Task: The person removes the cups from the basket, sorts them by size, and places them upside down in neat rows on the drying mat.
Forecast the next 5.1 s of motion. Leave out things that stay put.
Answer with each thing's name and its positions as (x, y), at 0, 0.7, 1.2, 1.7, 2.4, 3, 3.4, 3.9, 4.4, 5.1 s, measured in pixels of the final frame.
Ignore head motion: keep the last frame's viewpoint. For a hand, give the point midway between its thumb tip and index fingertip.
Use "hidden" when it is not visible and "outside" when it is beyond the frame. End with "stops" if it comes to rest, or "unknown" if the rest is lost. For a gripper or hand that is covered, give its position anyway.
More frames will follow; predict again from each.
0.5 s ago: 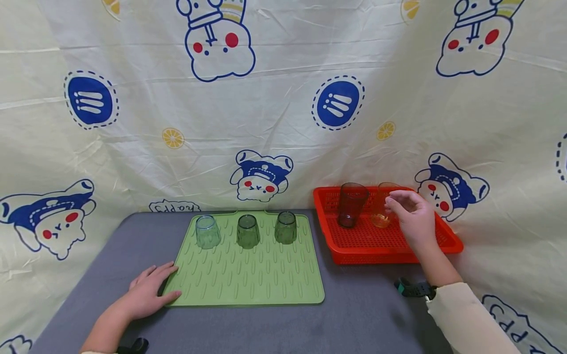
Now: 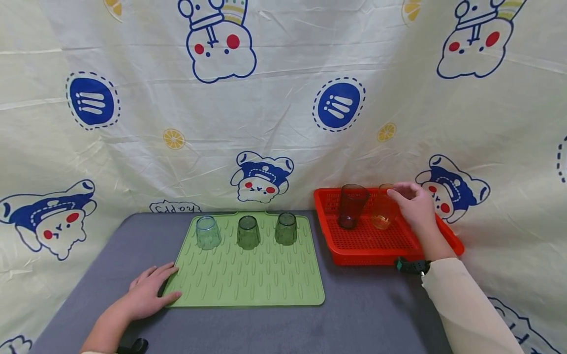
tall amber transparent cup: (385, 206) (385, 206) (385, 206) (385, 206) (385, 206) (394, 195) (391, 195) (385, 198) (369, 209) (347, 226)
right hand: (399, 187) (405, 185) (405, 192) (402, 201) (398, 201) (408, 188) (406, 186) (399, 188) (382, 200) (359, 220)

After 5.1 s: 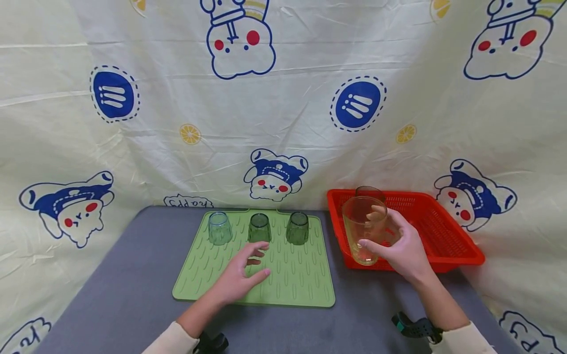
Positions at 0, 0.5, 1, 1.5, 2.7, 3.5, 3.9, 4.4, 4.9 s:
tall amber transparent cup: (365, 230) (343, 249) (327, 264) (314, 273) (303, 280) (306, 274) (303, 274) (300, 274) (296, 271)
left hand: (281, 256) (283, 257) (289, 261) (294, 266) (303, 274) (294, 269) (288, 268) (285, 268) (282, 266)
right hand: (375, 224) (356, 241) (339, 258) (320, 272) (311, 280) (321, 271) (327, 269) stops

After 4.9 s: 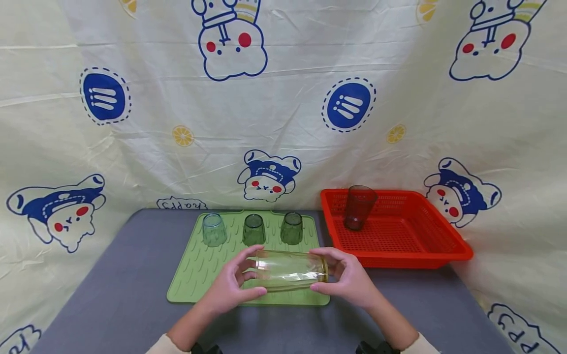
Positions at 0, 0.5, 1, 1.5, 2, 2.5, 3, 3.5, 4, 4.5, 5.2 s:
tall amber transparent cup: (291, 269) (283, 264) (281, 252) (276, 247) (274, 242) (268, 237) (256, 238) (239, 240) (233, 240) (230, 245) (231, 247)
left hand: (277, 265) (263, 264) (235, 267) (215, 270) (206, 272) (202, 275) unknown
right hand: (320, 267) (312, 261) (309, 252) (305, 245) (304, 239) (295, 234) (279, 230) (261, 227) (250, 226) (244, 228) (239, 229)

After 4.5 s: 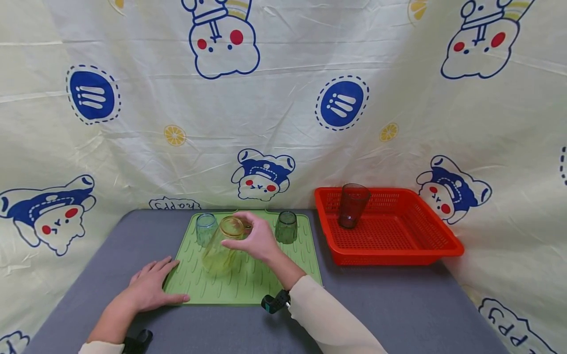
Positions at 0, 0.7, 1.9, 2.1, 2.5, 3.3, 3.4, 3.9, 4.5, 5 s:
right hand: (238, 228) (233, 229) (228, 233) (228, 233) (228, 234) (229, 234) (229, 234) (229, 235) (238, 241) (257, 241)

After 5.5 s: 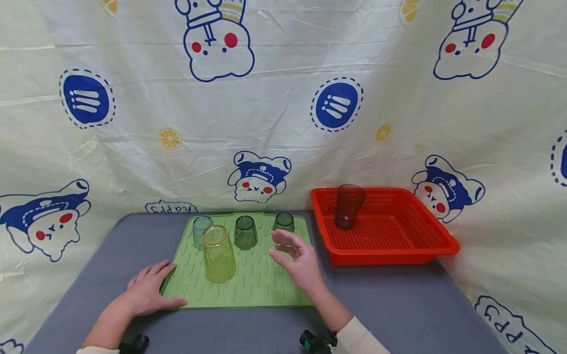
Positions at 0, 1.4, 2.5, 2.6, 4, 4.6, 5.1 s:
left hand: (193, 279) (193, 279) (193, 280) (193, 280) (220, 288) (247, 297) (263, 287)
right hand: (282, 240) (355, 194) (365, 187) (365, 188) (359, 200) (359, 195) (358, 193)

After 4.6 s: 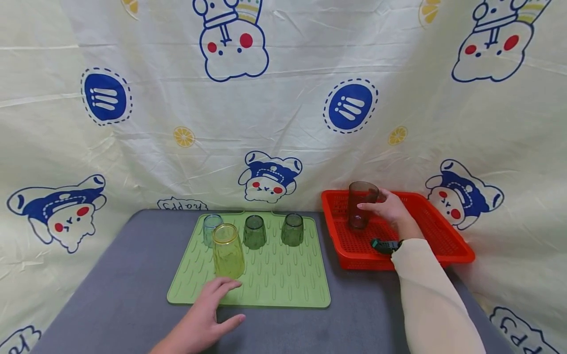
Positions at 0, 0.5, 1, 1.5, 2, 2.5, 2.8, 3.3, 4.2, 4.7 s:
tall smoky gray transparent cup: (361, 206) (360, 206) (356, 208) (352, 210) (340, 224) (326, 249) (318, 259) (306, 271) stops
left hand: (256, 297) (272, 287) (283, 276) (286, 264) (287, 258) (293, 259) (298, 262) (303, 264) (303, 268) (292, 266)
right hand: (371, 198) (370, 196) (367, 196) (361, 198) (350, 216) (333, 242) (322, 255) (312, 269) (308, 272) (324, 259)

